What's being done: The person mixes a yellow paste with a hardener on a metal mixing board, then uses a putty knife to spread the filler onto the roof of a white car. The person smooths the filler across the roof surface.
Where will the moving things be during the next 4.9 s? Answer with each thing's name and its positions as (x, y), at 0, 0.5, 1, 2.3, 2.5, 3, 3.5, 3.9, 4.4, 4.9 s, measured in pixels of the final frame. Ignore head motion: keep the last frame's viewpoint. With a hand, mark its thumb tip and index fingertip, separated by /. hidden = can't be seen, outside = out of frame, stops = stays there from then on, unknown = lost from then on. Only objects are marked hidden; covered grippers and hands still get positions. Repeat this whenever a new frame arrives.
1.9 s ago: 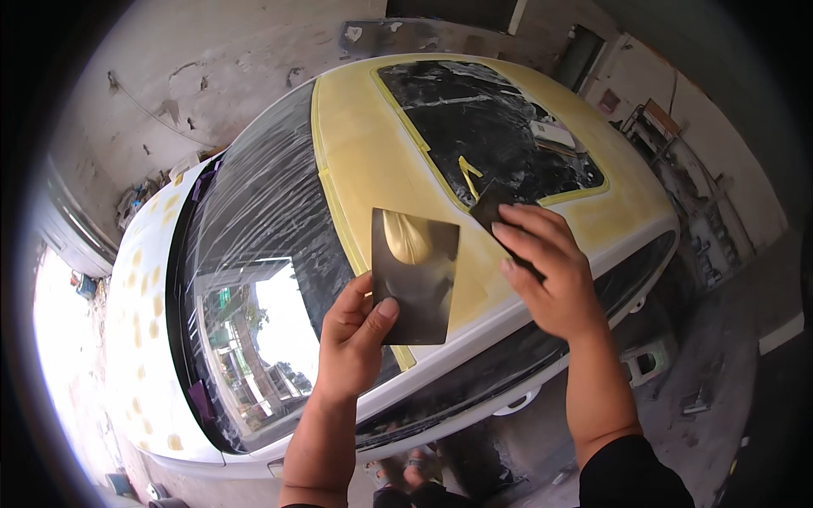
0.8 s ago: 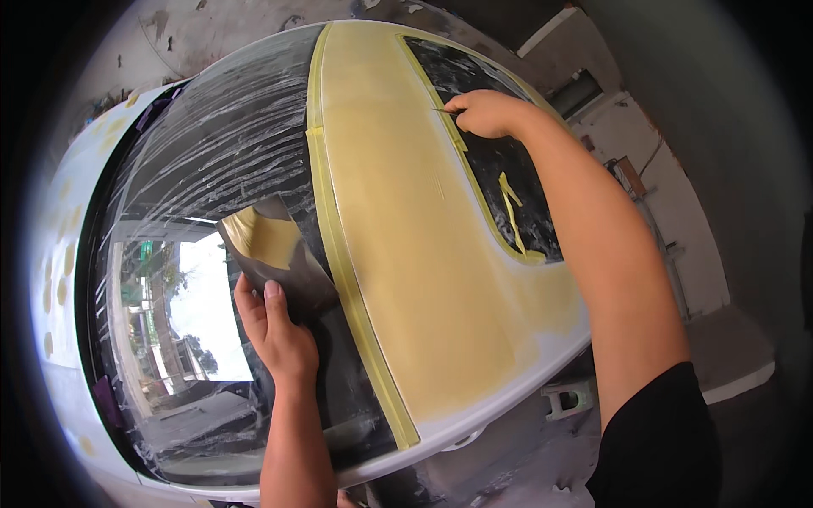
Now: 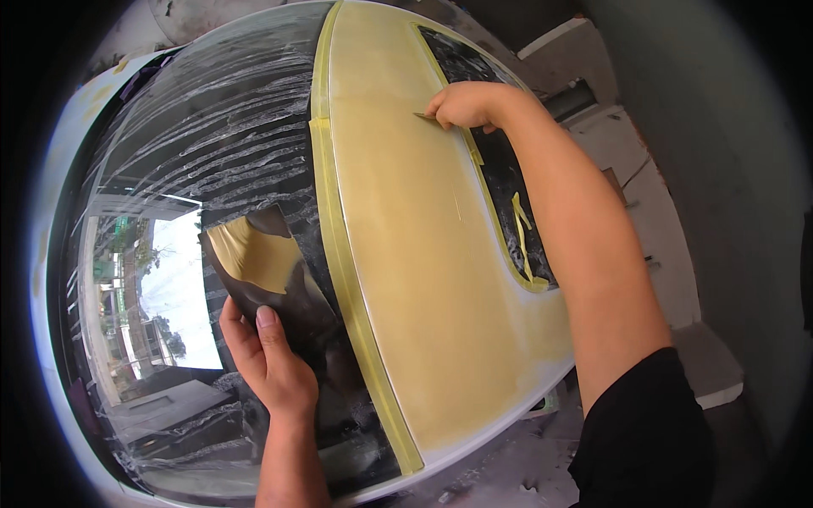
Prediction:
metal mixing board with yellow filler: (266, 273) (269, 271) (267, 266) (323, 311) (297, 297) (310, 293) (310, 293) (309, 290) (303, 286) (345, 316)
small dark putty spreader: (428, 118) (445, 180) (475, 281) (387, 356) (446, 195) (434, 93) (436, 163) (465, 273) (498, 396) (448, 377)
left hand: (259, 311)/(245, 283) (259, 306)/(247, 278) (255, 297)/(246, 271) (318, 347)/(316, 311) (291, 330)/(283, 298) (304, 333)/(289, 299) (300, 329)/(285, 295) (295, 322)/(285, 290) (291, 319)/(280, 288) (323, 342)/(326, 299)
right hand: (451, 129)/(429, 121) (469, 196)/(446, 184) (502, 302)/(471, 278) (436, 390)/(392, 380) (480, 242)/(446, 205) (442, 107)/(431, 101) (460, 174)/(432, 162) (500, 297)/(463, 272) (519, 426)/(495, 406) (482, 422)/(465, 406)

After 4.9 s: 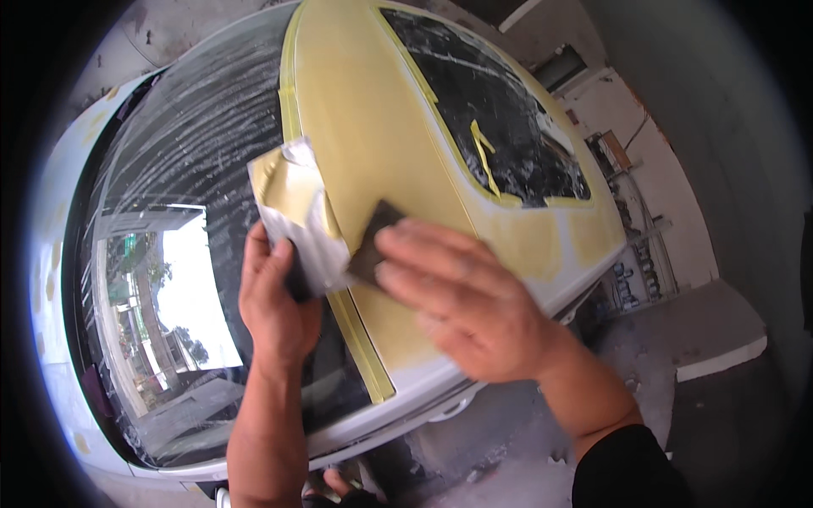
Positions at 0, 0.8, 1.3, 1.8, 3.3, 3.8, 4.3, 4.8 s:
metal mixing board with yellow filler: (299, 218) (277, 202) (259, 214) (270, 215) (267, 208) (263, 207) stops
small dark putty spreader: (379, 245) (351, 232) (422, 73) (388, 60) (418, 146) (454, 200) (490, 263) (516, 322)
left hand: (277, 240)/(283, 208) (297, 270)/(262, 203) (268, 252)/(245, 221) (271, 259)/(247, 225) (265, 249)/(250, 218) (259, 247)/(247, 215) (255, 254)/(250, 228) (252, 250)/(242, 217)
right hand: (434, 312)/(395, 272) (379, 285)/(356, 257) (429, 87)/(425, 74) (390, 63)/(390, 62) (436, 154)/(428, 152) (471, 218)/(461, 202) (509, 291)/(494, 262) (529, 346)/(517, 311)

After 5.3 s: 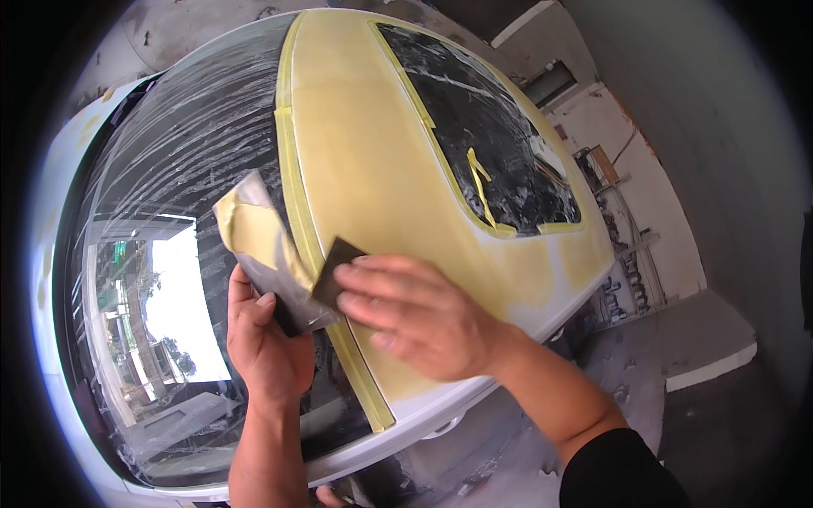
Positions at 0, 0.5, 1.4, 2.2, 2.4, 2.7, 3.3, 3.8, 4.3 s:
metal mixing board with yellow filler: (272, 251) (265, 248) (266, 249) (251, 241) (251, 241) (258, 244) (275, 251) (269, 250) (264, 240)
small dark putty spreader: (340, 276) (415, 77) (403, 137) (485, 322) (498, 349) (463, 187) (388, 83) (396, 134) (461, 284)
left hand: (265, 302)/(263, 252) (263, 293)/(248, 250) (262, 292)/(247, 250) (252, 284)/(245, 265) (248, 285)/(240, 253) (250, 288)/(240, 246) (268, 297)/(249, 251) (263, 297)/(247, 253) (253, 284)/(244, 245)
right hand: (379, 332)/(348, 298) (419, 90)/(416, 80) (419, 145)/(405, 138) (504, 358)/(484, 331) (515, 380)/(495, 354) (485, 208)/(468, 183) (395, 89)/(386, 84) (413, 138)/(400, 135) (482, 313)/(465, 291)

